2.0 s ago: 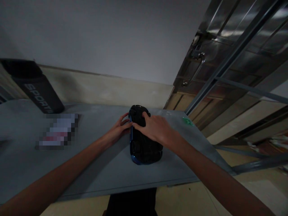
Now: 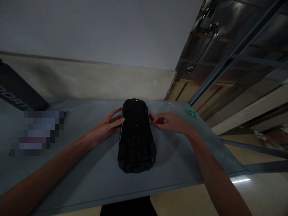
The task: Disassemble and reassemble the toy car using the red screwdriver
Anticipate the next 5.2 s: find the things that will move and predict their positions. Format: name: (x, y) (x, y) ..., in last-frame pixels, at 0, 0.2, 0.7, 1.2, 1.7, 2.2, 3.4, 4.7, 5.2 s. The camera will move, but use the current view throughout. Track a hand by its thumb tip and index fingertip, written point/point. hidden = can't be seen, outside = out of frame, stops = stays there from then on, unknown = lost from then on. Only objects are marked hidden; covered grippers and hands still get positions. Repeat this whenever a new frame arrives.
small screw: (160, 128) (160, 128) (160, 128) hidden hidden hidden hidden (164, 122) (127, 122)
right hand: (155, 124)/(154, 126) (157, 123)/(155, 125) (155, 123)/(155, 124) (155, 123)/(155, 125) (149, 122)/(151, 124) (147, 125)/(151, 126) (144, 124)/(151, 122) (162, 124)/(163, 125) (125, 125)/(127, 125)

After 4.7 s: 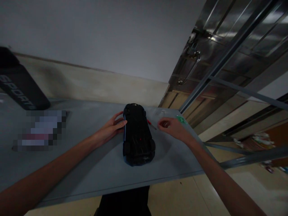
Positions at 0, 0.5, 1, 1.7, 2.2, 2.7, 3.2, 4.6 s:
red screwdriver: (150, 124) hidden hidden (148, 119) (152, 112) (152, 114) (154, 115) (154, 116)
small screw: (158, 125) (127, 123) (126, 124) hidden hidden hidden hidden hidden
right hand: (157, 127)/(157, 128) (126, 125)/(127, 126) (126, 126)/(125, 126) (147, 118)/(145, 117) (150, 111)/(149, 109) (153, 110)/(153, 108) (150, 111)/(153, 109) (149, 112)/(143, 111)

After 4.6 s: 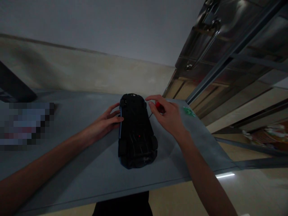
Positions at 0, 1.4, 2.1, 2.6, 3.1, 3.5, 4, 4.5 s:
right hand: (149, 104)/(142, 102) (153, 102)/(145, 101) (154, 102)/(145, 100) (153, 105)/(146, 101) (154, 103)/(150, 100) (152, 106)/(148, 103) (150, 106)/(146, 102) (149, 105)/(148, 102)

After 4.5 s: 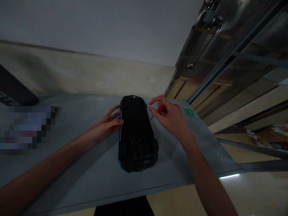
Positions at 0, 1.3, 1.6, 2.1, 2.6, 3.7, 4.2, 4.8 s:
red screwdriver: (158, 111) (156, 109) (142, 114) (136, 117) (123, 101) (121, 109) (124, 108) (124, 108)
right hand: (149, 108)/(148, 104) (148, 104)/(150, 105) (140, 110)/(140, 112) (131, 115)/(133, 118) (119, 110)/(115, 112) (118, 110)/(113, 110) (117, 108)/(113, 108) (119, 107)/(113, 107)

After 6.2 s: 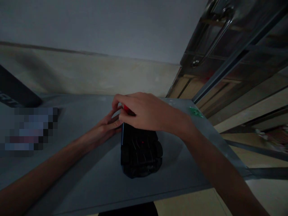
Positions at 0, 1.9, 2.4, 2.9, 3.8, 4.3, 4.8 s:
red screwdriver: (126, 110) (154, 118) (155, 121) stops
left hand: (127, 118)/(127, 110) (118, 112)/(121, 103) (117, 119)/(123, 114) stops
right hand: (119, 110)/(115, 112) (153, 109)/(148, 110) stops

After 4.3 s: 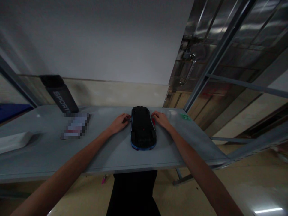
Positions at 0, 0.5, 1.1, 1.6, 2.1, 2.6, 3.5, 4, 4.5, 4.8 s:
red screwdriver: (153, 121) (153, 121) (153, 121) (153, 121) (153, 121) (153, 121) (153, 121) (154, 118) (155, 106) (153, 106)
left hand: (127, 122)/(131, 120) (127, 122)/(131, 120) (128, 122)/(131, 119) (127, 122)/(131, 120) (127, 122)/(131, 120) (128, 122)/(131, 120) (131, 117)/(131, 110) (133, 122)/(132, 112) stops
right hand: (154, 115)/(150, 117) (154, 115)/(150, 117) (154, 115)/(150, 117) (154, 115)/(151, 117) (154, 115)/(150, 117) (154, 115)/(151, 117) (152, 117)/(150, 118) (153, 123)/(150, 120) (155, 110)/(155, 104) (154, 110)/(154, 105)

